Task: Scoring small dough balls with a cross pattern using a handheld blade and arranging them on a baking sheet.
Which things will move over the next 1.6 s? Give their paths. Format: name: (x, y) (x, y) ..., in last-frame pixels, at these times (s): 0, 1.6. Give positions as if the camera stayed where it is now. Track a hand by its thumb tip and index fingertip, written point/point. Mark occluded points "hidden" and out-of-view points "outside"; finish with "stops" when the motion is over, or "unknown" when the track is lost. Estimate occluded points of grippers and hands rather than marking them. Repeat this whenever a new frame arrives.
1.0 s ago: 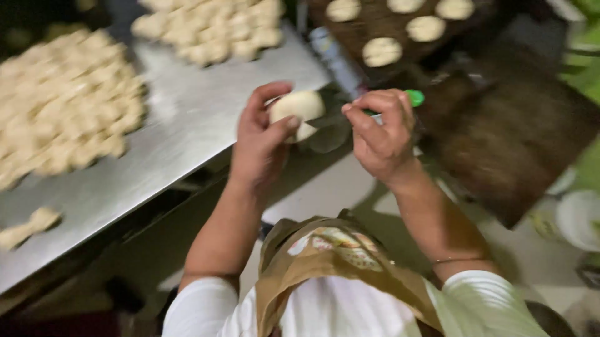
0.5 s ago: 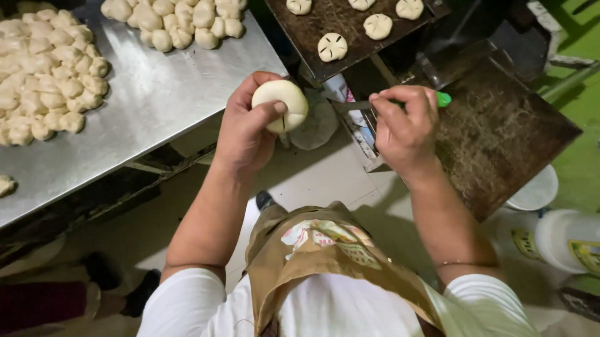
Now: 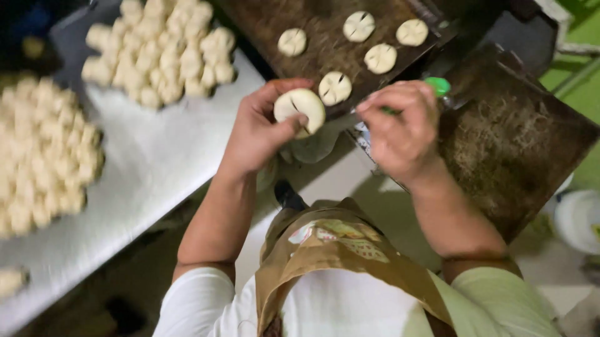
flattened scored dough round: (300, 111) (309, 47)
green utility knife: (394, 105) (418, 67)
left hand: (308, 126)/(309, 88) (311, 51)/(292, 38)
right hand: (371, 105)/(362, 114) (415, 58)/(422, 51)

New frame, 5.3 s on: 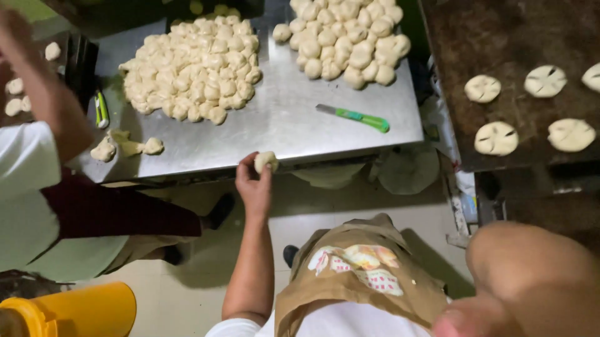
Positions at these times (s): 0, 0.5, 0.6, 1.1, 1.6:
small dough ball: (266, 162) (330, 155) (329, 159) (234, 170) (277, 139)
left hand: (268, 166)/(257, 155) (329, 160)/(321, 145) (328, 164)/(319, 150) (237, 175)/(226, 164) (266, 153)/(252, 129)

